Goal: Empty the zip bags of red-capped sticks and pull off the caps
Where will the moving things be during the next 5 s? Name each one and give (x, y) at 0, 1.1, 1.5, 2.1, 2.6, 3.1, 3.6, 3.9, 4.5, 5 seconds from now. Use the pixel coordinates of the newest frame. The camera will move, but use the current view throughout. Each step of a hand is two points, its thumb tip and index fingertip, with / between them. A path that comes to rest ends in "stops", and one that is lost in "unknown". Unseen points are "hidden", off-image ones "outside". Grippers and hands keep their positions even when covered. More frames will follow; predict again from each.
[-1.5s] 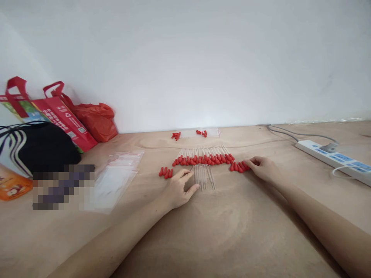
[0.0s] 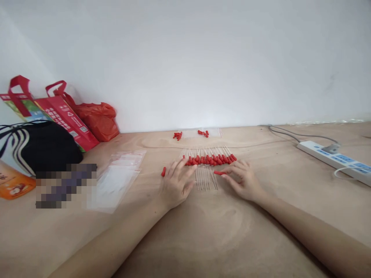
clear glass stick: (203, 171) (196, 188) (195, 186) (188, 169) (195, 178) (195, 179) hidden hidden hidden hidden
red rubber cap: (219, 173) (207, 188) (212, 185) (244, 152) (245, 163) hidden hidden hidden hidden hidden
clear glass stick: hidden hidden hidden (227, 151) (227, 151) (227, 151) (228, 144) (204, 173) (202, 186) (201, 189)
red rubber cap: hidden hidden hidden (234, 157) (234, 157) (234, 157) (236, 151) (220, 175) (210, 186) (210, 189)
left hand: (194, 181)/(196, 167) (200, 187)/(202, 187) (195, 184)/(196, 185) (181, 176)/(189, 169) (197, 186)/(197, 176) (197, 193)/(198, 175) (196, 189)/(196, 172) (194, 182)/(193, 163) (203, 188)/(207, 184) (203, 189)/(205, 188)
right hand: (225, 176)/(222, 175) (212, 188)/(209, 189) (217, 186)/(214, 186) (247, 156)/(248, 154) (242, 164)/(245, 166) (237, 154)/(239, 158) (232, 147)/(237, 155) (223, 173)/(223, 175) (211, 187)/(209, 182) (215, 187)/(211, 188)

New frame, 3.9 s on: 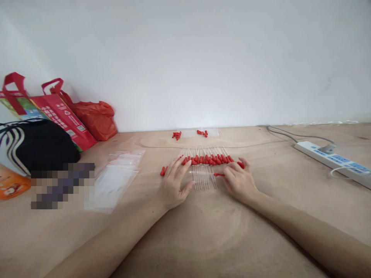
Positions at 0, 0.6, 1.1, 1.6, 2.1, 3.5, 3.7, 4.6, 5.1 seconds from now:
clear glass stick: (202, 173) (200, 186) (200, 189) (186, 179) (186, 170) (191, 179) (191, 179) hidden hidden
red rubber cap: (219, 175) (209, 186) (208, 189) (223, 178) (245, 156) hidden hidden hidden hidden
clear glass stick: hidden hidden hidden hidden (224, 152) (224, 152) (225, 152) (202, 179) (199, 186)
red rubber cap: hidden hidden hidden hidden (229, 160) (229, 160) (230, 160) (218, 179) (207, 185)
left hand: (193, 182)/(192, 163) (201, 188)/(206, 184) (201, 189)/(204, 188) (190, 182)/(191, 181) (180, 176)/(188, 169) (190, 178)/(193, 172) (188, 177)/(191, 171) (182, 174)/(190, 167) (198, 185)/(199, 187)
right hand: (221, 173)/(221, 175) (210, 187)/(207, 182) (213, 187)/(210, 188) (223, 179)/(220, 177) (246, 158)/(248, 156) (234, 156)/(238, 160) (229, 157)/(236, 162) (218, 179)/(221, 182) (211, 184)/(210, 185)

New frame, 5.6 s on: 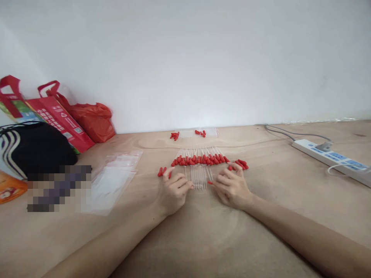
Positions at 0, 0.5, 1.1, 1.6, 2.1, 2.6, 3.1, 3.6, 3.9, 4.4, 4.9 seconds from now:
clear glass stick: (194, 185) (182, 169) (189, 179) (189, 179) hidden hidden hidden hidden hidden hidden hidden
red rubber cap: (210, 183) (235, 154) (241, 159) hidden hidden hidden hidden hidden hidden hidden hidden
clear glass stick: hidden (220, 152) (220, 152) (220, 152) (221, 152) (220, 143) (195, 181) (196, 183) (196, 185) (197, 188) (183, 171)
red rubber cap: hidden (226, 160) (226, 160) (226, 160) (226, 159) (225, 150) (205, 179) (205, 182) (205, 184) (206, 187) (223, 165)
left hand: (190, 184)/(191, 188) (174, 180)/(183, 170) (185, 181)/(190, 176) (185, 183)/(191, 174) (184, 184)/(191, 175) (184, 183)/(190, 172) (190, 183)/(194, 173) (193, 183)/(197, 181) (193, 185)/(197, 185) (193, 188)/(197, 190) (176, 177)/(185, 169)
right hand: (217, 183)/(216, 187) (239, 160)/(235, 153) (240, 157)/(244, 160) (241, 154)/(242, 156) (225, 155)/(232, 160) (228, 153)/(230, 156) (212, 179)/(212, 183) (208, 182)/(205, 181) (210, 183)/(209, 184) (212, 188)/(210, 189) (229, 168)/(224, 165)

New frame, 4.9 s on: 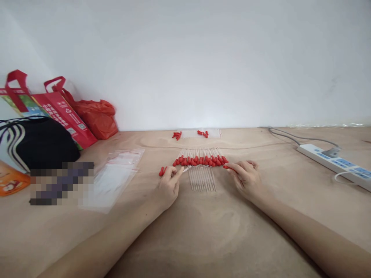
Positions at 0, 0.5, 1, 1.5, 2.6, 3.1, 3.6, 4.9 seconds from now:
clear glass stick: (184, 171) (185, 175) (189, 179) hidden hidden hidden hidden hidden
red rubber cap: (226, 167) (244, 155) (243, 164) hidden hidden hidden hidden hidden
clear glass stick: (220, 152) (220, 152) (220, 152) (220, 152) (198, 177) (195, 185) (195, 189) (182, 170)
red rubber cap: (225, 160) (225, 160) (225, 160) (225, 160) (214, 180) (207, 186) (205, 189) (238, 158)
left hand: (177, 177)/(186, 169) (182, 179)/(187, 177) (188, 183)/(189, 173) (190, 185)/(191, 174) (186, 180)/(191, 169) (196, 187)/(199, 186) (198, 190)/(199, 190) (175, 176)/(185, 169)
right hand: (232, 170)/(226, 167) (246, 158)/(247, 158) (236, 164)/(240, 166) (231, 162)/(233, 162) (220, 182)/(216, 180) (208, 189)/(206, 184) (209, 190)/(207, 190) (241, 163)/(241, 160)

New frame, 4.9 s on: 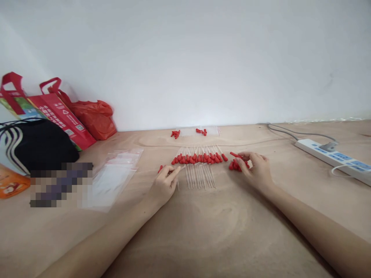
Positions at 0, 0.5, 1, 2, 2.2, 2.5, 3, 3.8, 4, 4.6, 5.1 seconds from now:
clear glass stick: (180, 168) (185, 178) (186, 177) hidden hidden hidden hidden hidden hidden hidden hidden
red rubber cap: (235, 154) (239, 158) (241, 160) (254, 164) (253, 163) (253, 163) (253, 163) (253, 163) (253, 163) (253, 163) hidden
clear glass stick: (219, 149) (219, 149) (219, 149) (219, 149) (219, 149) (219, 149) (219, 149) (196, 185) (195, 188) (195, 190) (178, 168)
red rubber cap: (224, 158) (224, 158) (224, 158) (224, 158) (224, 158) (224, 158) (224, 156) (213, 186) (206, 188) (205, 190) (237, 156)
left hand: (174, 175)/(183, 168) (186, 182)/(188, 173) (184, 189)/(181, 178) (182, 186)/(186, 170) (183, 187)/(187, 171) (184, 186)/(189, 171) (189, 194)/(188, 168) (189, 187)/(191, 175) (193, 189)/(197, 186) (190, 189)/(193, 190) (173, 176)/(180, 166)
right hand: (238, 160)/(239, 157) (237, 159)/(241, 162) (234, 157)/(237, 159) (255, 157)/(255, 164) (250, 154)/(250, 158) (227, 154)/(229, 159) (223, 153)/(227, 157) (212, 184)/(215, 186) (207, 188)/(209, 189) (211, 189)/(211, 190) (240, 160)/(237, 157)

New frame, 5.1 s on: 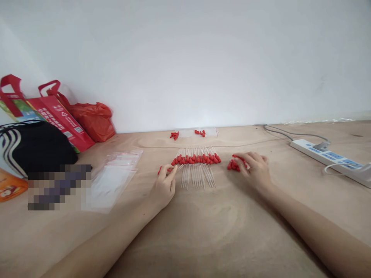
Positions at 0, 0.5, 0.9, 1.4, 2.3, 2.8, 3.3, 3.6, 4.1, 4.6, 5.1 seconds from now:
clear glass stick: (178, 168) (179, 172) (183, 177) (183, 179) hidden hidden hidden hidden hidden hidden hidden
red rubber cap: (235, 156) (250, 161) (252, 162) (254, 165) stops
clear glass stick: hidden (213, 151) (213, 151) (213, 151) (213, 149) (209, 140) (192, 188) (193, 188) (194, 189) (153, 160) (160, 162)
red rubber cap: hidden (218, 158) (218, 158) (218, 158) (218, 155) (219, 150) (202, 186) (203, 187) (205, 187) (217, 168) (217, 168)
left hand: (174, 176)/(180, 167) (176, 175)/(183, 173) (183, 178)/(185, 174) (183, 179)/(185, 176) (172, 181)/(184, 170) (178, 180)/(184, 168) (192, 189)/(195, 186) (193, 189)/(195, 189) (188, 189)/(192, 189) (152, 164)/(157, 160) (158, 166)/(163, 161)
right hand: (239, 160)/(235, 157) (252, 158)/(251, 161) (251, 158)/(249, 162) (249, 160)/(250, 164) (218, 153)/(221, 156) (220, 152)/(220, 154) (207, 186)/(206, 187) (206, 187)/(204, 185) (213, 186)/(209, 187) (222, 170)/(218, 165) (218, 169)/(218, 169)

